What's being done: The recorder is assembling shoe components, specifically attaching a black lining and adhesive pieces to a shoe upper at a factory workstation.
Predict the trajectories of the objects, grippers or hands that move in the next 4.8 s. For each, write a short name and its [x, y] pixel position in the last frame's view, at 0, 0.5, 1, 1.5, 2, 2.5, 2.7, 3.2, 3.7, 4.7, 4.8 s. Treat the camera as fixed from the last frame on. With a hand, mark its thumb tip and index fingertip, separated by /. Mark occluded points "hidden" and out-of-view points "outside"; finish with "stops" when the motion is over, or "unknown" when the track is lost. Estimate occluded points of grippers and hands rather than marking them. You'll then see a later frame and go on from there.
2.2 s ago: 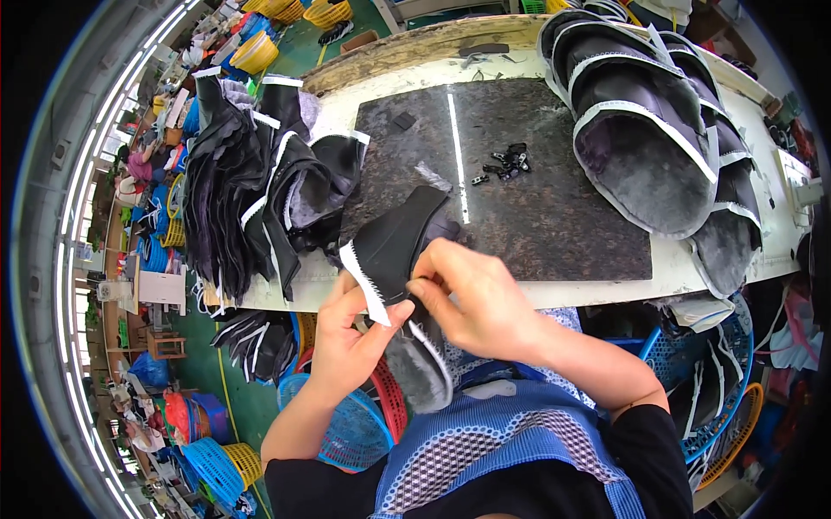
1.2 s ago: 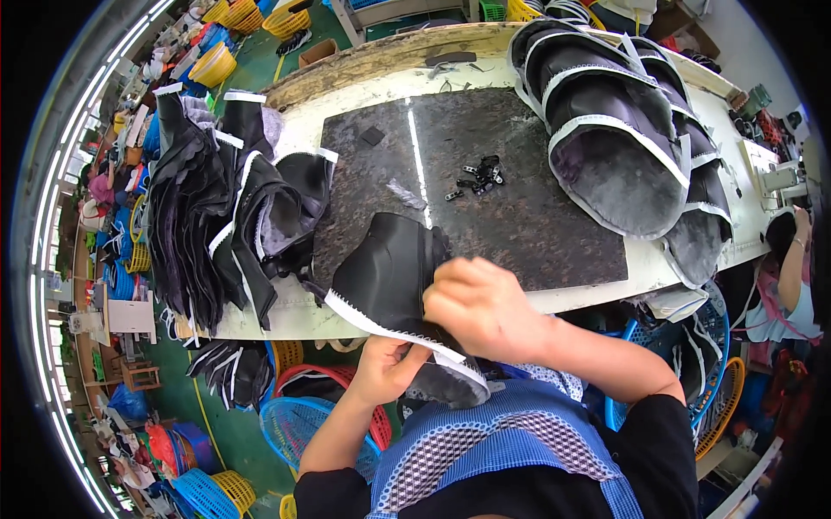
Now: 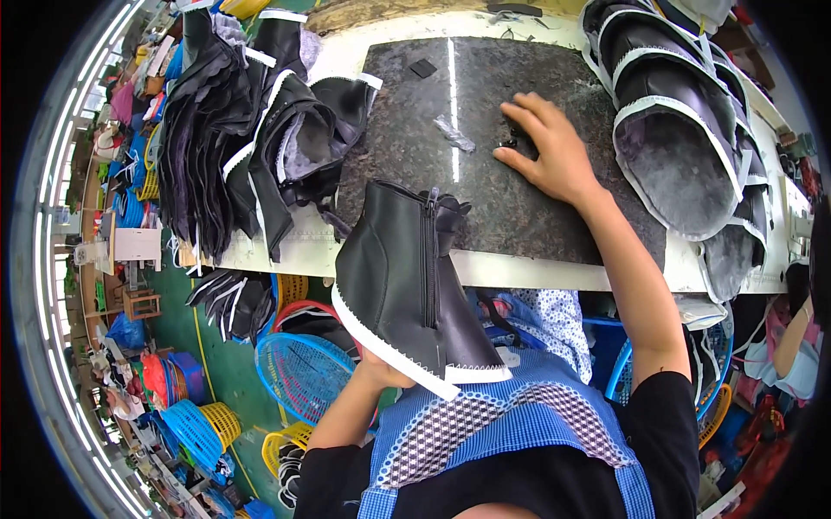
black fur-lined boot upper with white trim: [405, 288] [385, 281] [479, 3] [517, 23] stops
black fur-lined boot upper with white trim: [312, 138] [312, 138] [312, 138] [312, 138] [382, 139] [409, 130] [409, 129] [418, 107] [409, 90] [436, 81] [431, 82]
pile of small black zipper sliders: [517, 140] [507, 168] [515, 166] [523, 165] [532, 162] stops
small black zipper slider: hidden hidden hidden hidden [531, 139] [560, 209] [549, 211] [479, 200] [472, 176] hidden hidden
left hand: [431, 350]/[424, 308] [408, 304]/[401, 269] [519, 1]/[515, 4] [319, 221]/[281, 185] [463, 225]/[464, 210] [438, 243]/[450, 220] [450, 222]/[451, 212] [461, 212]/[447, 195] [478, 190]/[480, 176] [524, 162]/[525, 154] [524, 165]/[524, 153]
right hand: [506, 149]/[513, 109] [500, 185]/[500, 133] [485, 186]/[477, 164] [511, 173]/[514, 158] [539, 147]/[543, 142] [575, 191]/[560, 192] [565, 198]/[553, 200] [493, 200]/[489, 202] [488, 182]/[480, 179] [546, 151]/[542, 165] [547, 146]/[545, 162]

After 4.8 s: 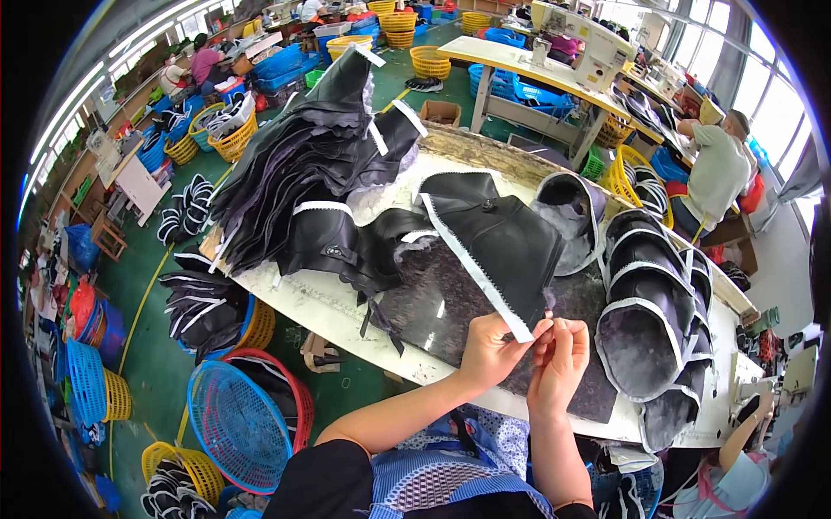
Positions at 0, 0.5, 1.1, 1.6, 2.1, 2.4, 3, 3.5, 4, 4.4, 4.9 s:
black fur-lined boot upper with white trim: [500, 247] [498, 252] [498, 246] [508, 241] [506, 237] [500, 236] [499, 232] [538, 165] [496, 292] [494, 303] [491, 312]
left hand: [543, 329]/[545, 321] [530, 335]/[522, 339] [520, 323]/[527, 327] [534, 314]/[537, 327] [536, 315]/[542, 327] [535, 322]/[542, 328] [528, 318]/[536, 322] [584, 154]/[594, 159] [518, 193]/[506, 213] [474, 271]/[465, 280] [481, 315]/[474, 320]
right hand: [560, 321]/[556, 330] [546, 327]/[548, 326] [543, 333]/[548, 331] [545, 337]/[551, 333] [551, 324]/[556, 319] [551, 316]/[557, 310] [546, 314]/[550, 308] [549, 294]/[579, 261] [524, 311]/[530, 293] [540, 319]/[545, 301] [507, 334]/[493, 339]

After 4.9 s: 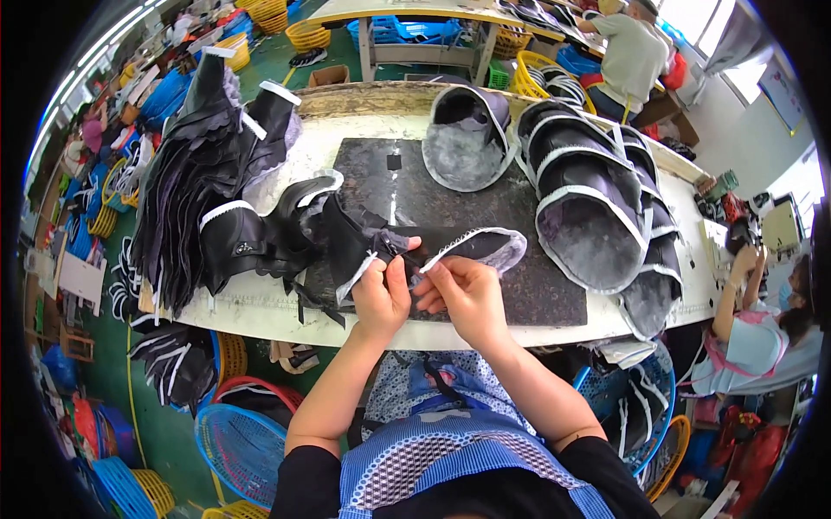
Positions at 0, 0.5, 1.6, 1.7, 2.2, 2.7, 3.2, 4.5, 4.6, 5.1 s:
black fur-lined boot upper with white trim: [409, 249] [421, 248] [426, 259] [424, 263] [423, 271] [426, 272] [409, 301] [371, 293] [369, 292] [363, 297]
left hand: [398, 255]/[394, 263] [383, 282]/[381, 292] [390, 292]/[388, 295] [388, 293]/[386, 292] [385, 295]/[389, 294] [396, 294]/[394, 296] [396, 286]/[394, 290] [372, 313]/[368, 318] [368, 313]/[366, 316] [364, 321]/[361, 316]
right hand: [434, 265]/[423, 276] [423, 242]/[404, 249] [405, 285]/[402, 280] [405, 284]/[403, 282] [404, 293]/[401, 291] [409, 293]/[406, 286] [428, 274]/[429, 248] [394, 286]/[398, 287] [392, 286]/[395, 288] [387, 296]/[392, 301]

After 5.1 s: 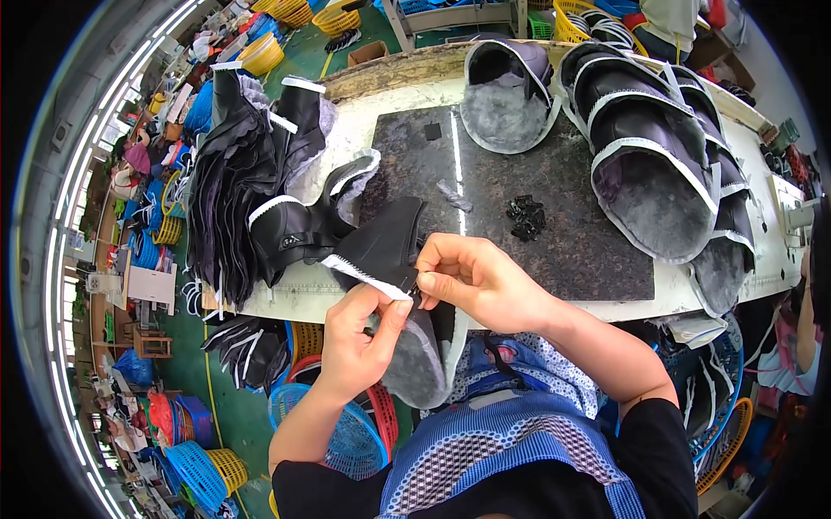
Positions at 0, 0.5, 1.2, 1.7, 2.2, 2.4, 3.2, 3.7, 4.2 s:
black fur-lined boot upper with white trim: [400, 282] [402, 281] [400, 283] [398, 283] [402, 282] [400, 282] [398, 285] [428, 283] [414, 330]
left hand: [405, 306]/[402, 300] [407, 309]/[411, 310] [403, 310]/[408, 308] [409, 315]/[414, 316] [410, 315]/[417, 317] [408, 316]/[414, 319] [403, 315]/[407, 320] [453, 347]/[456, 338] [438, 369]/[423, 305]
right hand: [422, 281]/[429, 285] [422, 291]/[430, 290] [422, 279]/[429, 282] [417, 291]/[427, 293] [427, 279]/[434, 278] [425, 280]/[432, 283] [421, 284]/[429, 284] [472, 298]/[478, 290] [438, 309]/[447, 283]

